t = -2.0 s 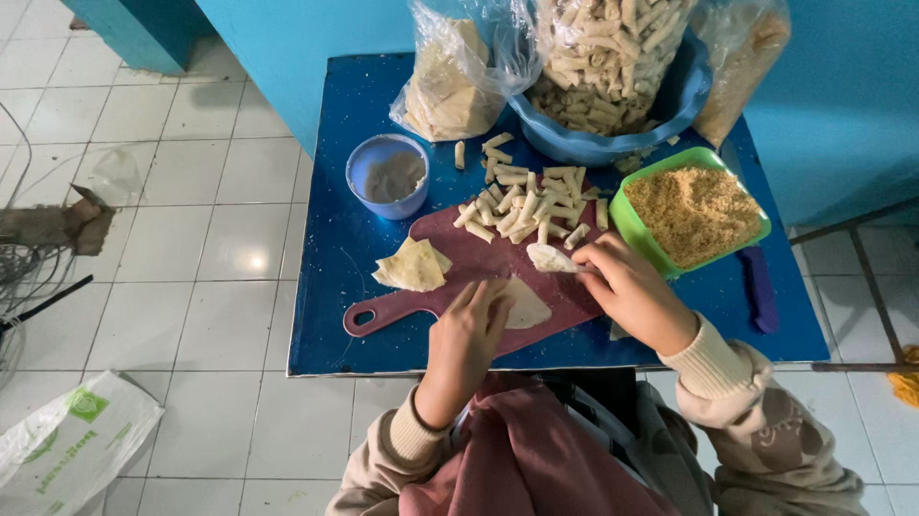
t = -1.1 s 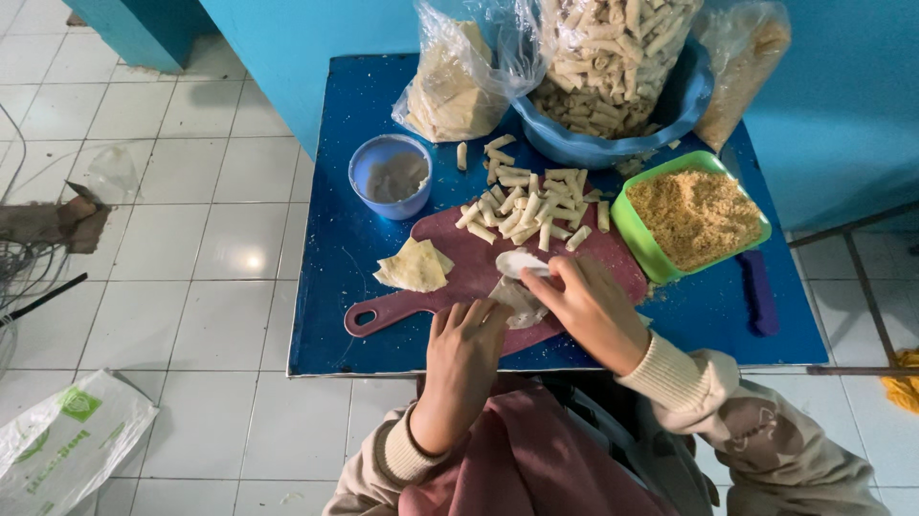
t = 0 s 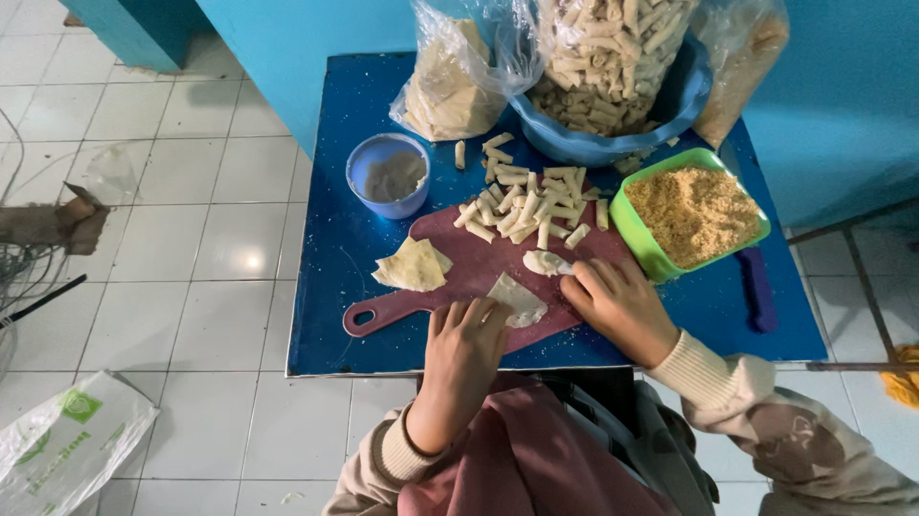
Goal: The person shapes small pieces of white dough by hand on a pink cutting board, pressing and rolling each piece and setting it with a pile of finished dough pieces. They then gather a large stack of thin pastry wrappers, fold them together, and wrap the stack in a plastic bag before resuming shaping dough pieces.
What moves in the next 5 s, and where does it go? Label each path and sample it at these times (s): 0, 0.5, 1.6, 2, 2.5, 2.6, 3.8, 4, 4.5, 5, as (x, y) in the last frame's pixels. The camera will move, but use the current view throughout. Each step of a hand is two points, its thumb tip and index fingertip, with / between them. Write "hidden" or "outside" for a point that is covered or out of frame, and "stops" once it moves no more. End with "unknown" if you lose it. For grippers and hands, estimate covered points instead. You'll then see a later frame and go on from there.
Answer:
thin triangular pastry wrapper: (517, 301) (516, 301) (501, 301) (505, 301) (516, 302) (516, 302) (510, 293) (510, 289) stops
left hand: (505, 329)/(509, 309) (507, 326)/(510, 310) (494, 322)/(474, 313) (499, 327)/(473, 313) (502, 319)/(488, 306) (508, 318)/(496, 300) (501, 312)/(495, 308) (504, 309)/(498, 302) (505, 298)/(496, 283) (506, 304)/(502, 295)
right hand: (582, 292)/(575, 281) (672, 243)/(659, 221) (509, 311)/(511, 298) (517, 320)/(510, 304) (541, 308)/(552, 295) (537, 308)/(548, 297) (516, 324)/(518, 305) (525, 309)/(521, 294) stops

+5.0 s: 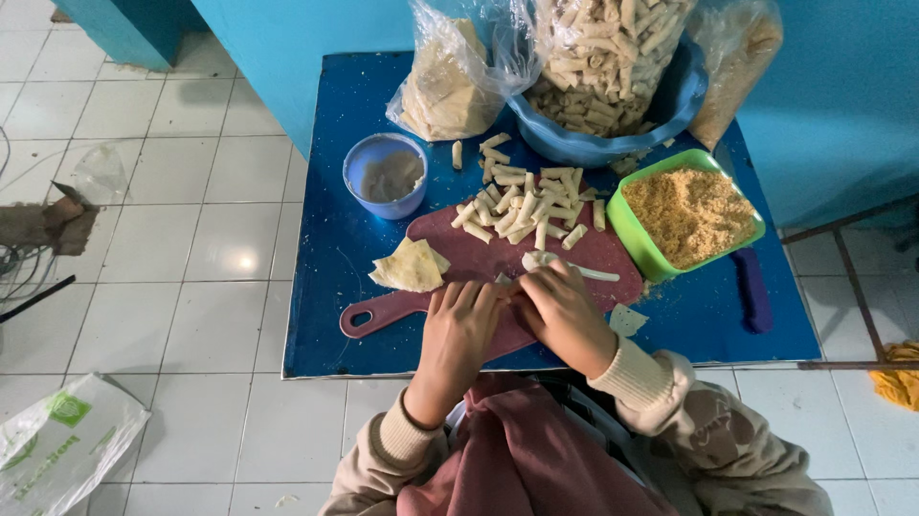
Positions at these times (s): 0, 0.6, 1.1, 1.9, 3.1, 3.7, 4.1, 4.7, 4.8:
white plastic spoon: (564, 265) (564, 265) (564, 265) (564, 265) (548, 282) (573, 272) stops
small stack of pastry wrappers: (409, 267) (409, 267) (412, 262) (429, 272) stops
thin triangular pastry wrapper: hidden hidden hidden (418, 262) (526, 308) (528, 306) (512, 304) stops
left hand: (503, 304)/(499, 295) (466, 289)/(459, 257) (431, 284)/(424, 274) (416, 271)/(393, 244) (502, 310)/(499, 301) (508, 311)/(497, 304) (489, 305)/(479, 294) stops
right hand: (520, 303)/(518, 289) (519, 310)/(504, 276) (532, 230)/(524, 207) (475, 307)/(453, 280) (564, 308)/(553, 299) (600, 297)/(589, 283) (680, 248)/(687, 216) (667, 223)/(673, 228) (631, 228)/(637, 232)

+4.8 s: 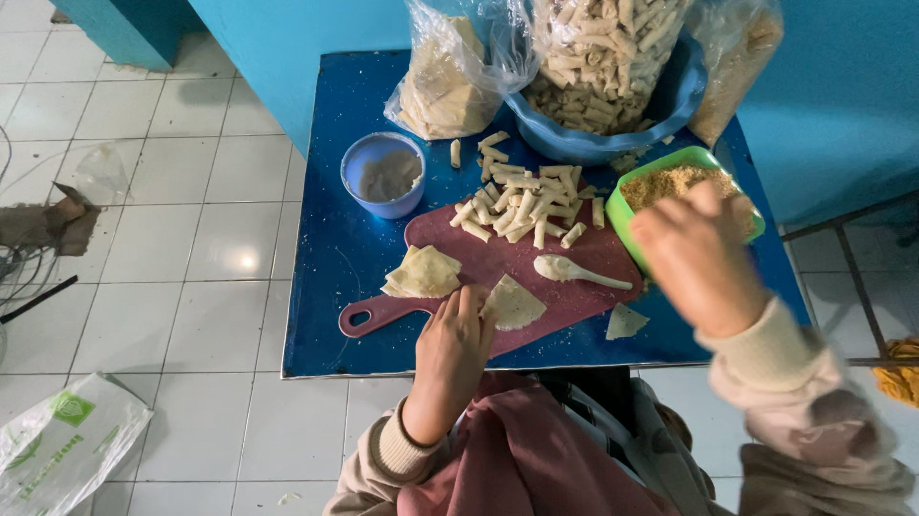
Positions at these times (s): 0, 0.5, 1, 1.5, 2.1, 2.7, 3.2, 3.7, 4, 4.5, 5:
thin triangular pastry wrapper: (511, 304) (502, 301) (514, 304) (513, 299) (509, 298) (510, 290) (511, 289) (513, 291) (508, 289) (505, 279) hidden
left hand: (491, 310)/(483, 297) (504, 326)/(486, 289) (499, 318)/(488, 292) (506, 319)/(510, 309) (500, 330)/(505, 311) (507, 303)/(500, 300) (507, 320)/(506, 288) (502, 315)/(504, 295) (498, 297)/(495, 279) (456, 296)/(436, 272) (430, 274)/(423, 261)
right hand: (631, 226)/(637, 230) (513, 319)/(504, 300) (545, 304)/(546, 290) (532, 310)/(536, 294) (520, 336)/(516, 316) (526, 306)/(521, 296) (518, 321)/(518, 298) (527, 312)/(528, 295) (530, 331)/(516, 296) (520, 286)/(510, 259) (487, 299)/(466, 270)

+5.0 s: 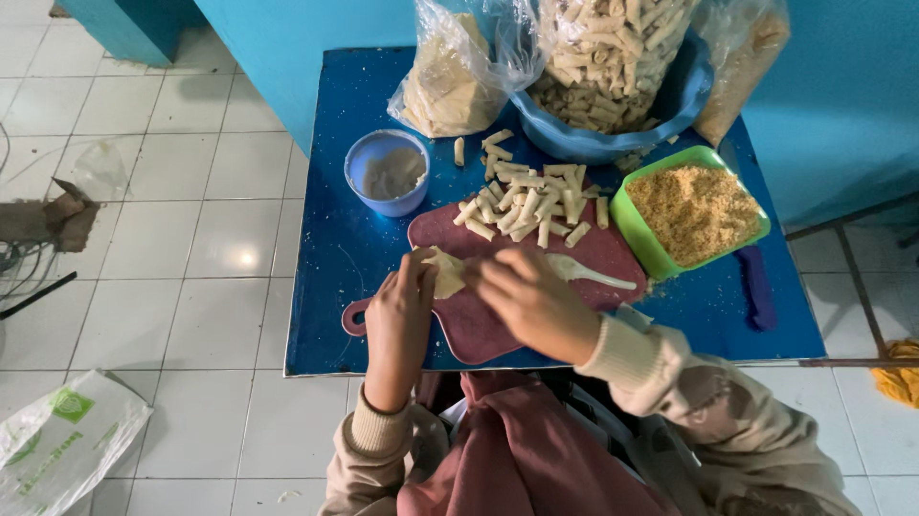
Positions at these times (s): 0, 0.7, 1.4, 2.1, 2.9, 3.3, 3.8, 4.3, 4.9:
white plastic spoon: (580, 272) (588, 273) (549, 269) (547, 269) (574, 273) stops
thin triangular pastry wrapper: (435, 261) (471, 273) (522, 297) (522, 297) (523, 293) (522, 294) (519, 298) stops
left hand: (432, 272)/(425, 259) (468, 280)/(458, 258) (508, 327)/(518, 298) (511, 324)/(520, 298) (514, 325)/(518, 301) (515, 323)/(517, 300) (494, 302)/(484, 293) (501, 303)/(489, 293) (518, 319)/(489, 281)
right hand: (488, 297)/(468, 268) (550, 278)/(535, 253) (561, 288)/(532, 269) (555, 290)/(530, 266) (588, 280)/(583, 257) (607, 265)/(620, 256) (653, 232)/(653, 223) (627, 239)/(634, 231) (525, 311)/(517, 293)

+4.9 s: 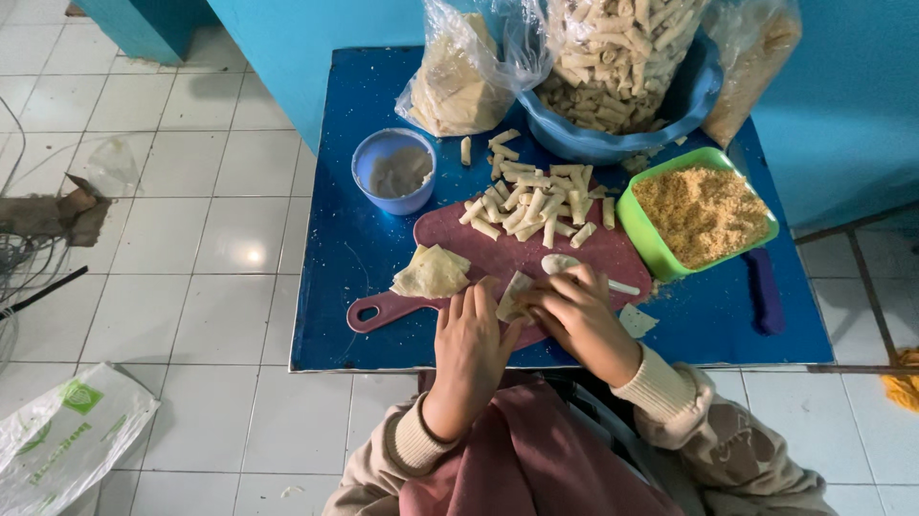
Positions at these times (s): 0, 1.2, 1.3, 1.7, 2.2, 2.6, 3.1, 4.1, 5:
thin triangular pastry wrapper: (517, 298) (525, 294) (525, 293) (522, 292) (524, 288) (525, 283) (523, 277) (518, 273) (507, 267)
left hand: (522, 320)/(494, 281) (524, 309)/(519, 305) (525, 309)/(518, 303) (526, 307)/(511, 296) (518, 324)/(521, 304) (523, 302)/(512, 296) (523, 296)/(519, 290) (510, 288)/(509, 278) (447, 284)/(445, 262)
right hand: (530, 312)/(522, 293) (549, 303)/(555, 286) (542, 305)/(549, 287) (540, 312)/(535, 299) (538, 319)/(532, 301) (538, 309)/(533, 295) (542, 294)/(540, 283) (540, 287)/(533, 269) (512, 277)/(504, 245)

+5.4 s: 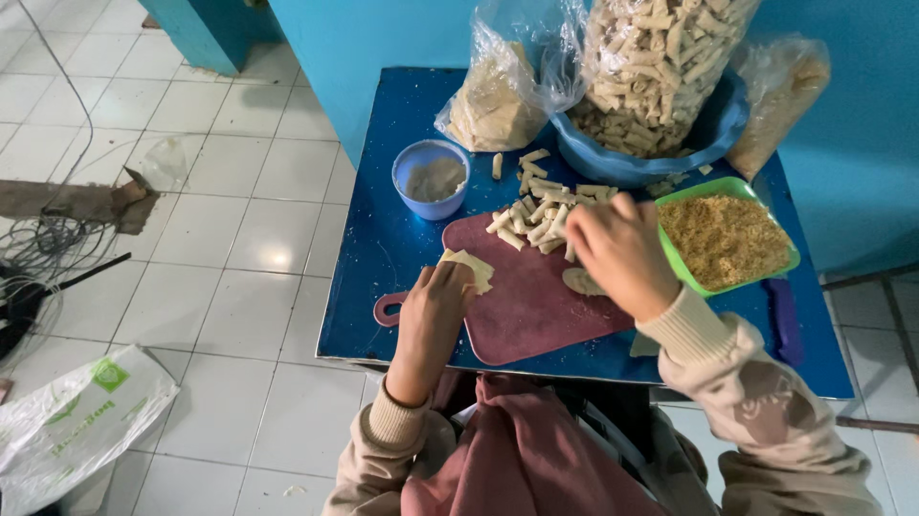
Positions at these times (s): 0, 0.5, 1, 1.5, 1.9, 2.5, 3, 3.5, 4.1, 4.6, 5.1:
white plastic spoon: (593, 287) (593, 287) (588, 284) (584, 282) (572, 287) (574, 282) (609, 293) stops
thin triangular pastry wrapper: hidden (453, 264) (490, 276) (555, 311) (550, 313) (553, 309) (549, 312) (549, 313) (546, 314) (536, 309) (538, 309)
left hand: (469, 291)/(466, 280) (455, 268)/(447, 263) (490, 280)/(486, 272) (531, 316)/(535, 308) (532, 317)/(534, 309) (533, 319)/(534, 309) (527, 317)/(524, 308) (530, 319)/(518, 310) (528, 318)/(516, 306) (538, 333)/(520, 297) (533, 325)/(520, 299)
right hand: (565, 238)/(574, 235) (493, 320)/(473, 286) (599, 283)/(584, 264) (604, 307)/(580, 289) (568, 311)/(569, 295) (585, 301)/(575, 282) (632, 321)/(621, 303) (687, 269)/(691, 255) (679, 255)/(687, 257) (548, 325)/(537, 308) (549, 323)/(557, 312)

